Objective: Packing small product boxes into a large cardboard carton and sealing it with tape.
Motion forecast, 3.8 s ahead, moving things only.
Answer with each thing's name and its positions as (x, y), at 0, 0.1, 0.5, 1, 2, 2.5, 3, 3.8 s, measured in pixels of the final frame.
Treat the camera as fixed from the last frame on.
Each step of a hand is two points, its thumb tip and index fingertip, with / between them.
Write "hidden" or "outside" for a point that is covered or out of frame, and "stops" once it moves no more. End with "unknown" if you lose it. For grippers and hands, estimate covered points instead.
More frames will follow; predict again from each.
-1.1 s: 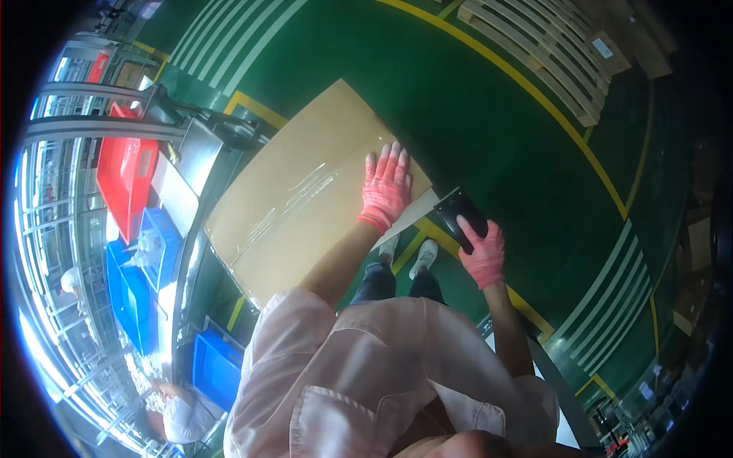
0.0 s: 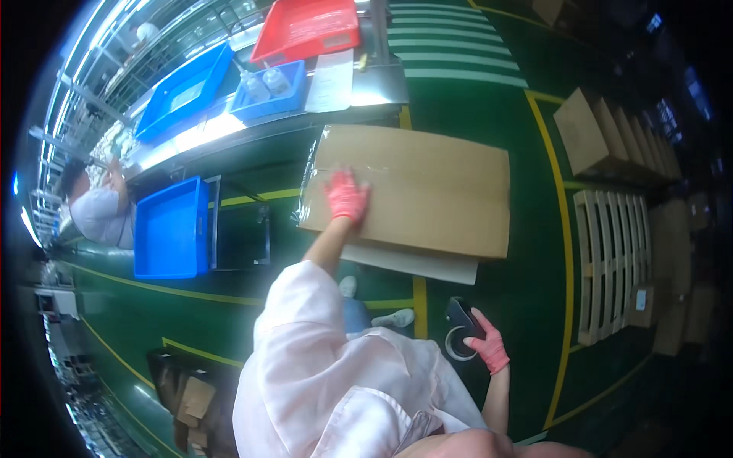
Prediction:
large brown cardboard carton: (407, 190) (407, 190) (407, 190) (407, 190) (411, 196) (409, 215) (404, 214) (408, 197)
black tape dispenser with tape roll: (462, 330) (456, 302) (390, 118) (392, 84) (373, 82) stops
left hand: (367, 185)/(346, 166) (346, 185)/(322, 169) (355, 196)/(329, 178) (362, 210)/(338, 190) (364, 132)/(357, 134) (316, 157)/(328, 171) (293, 269)/(292, 272) (351, 211)/(337, 197)
right hand: (467, 341)/(476, 309) (468, 316)/(472, 281) (413, 129)/(414, 112) (404, 92)/(423, 85) (474, 155)/(478, 153) (520, 213)/(504, 217) (552, 292)/(531, 302) (521, 243)/(526, 250)

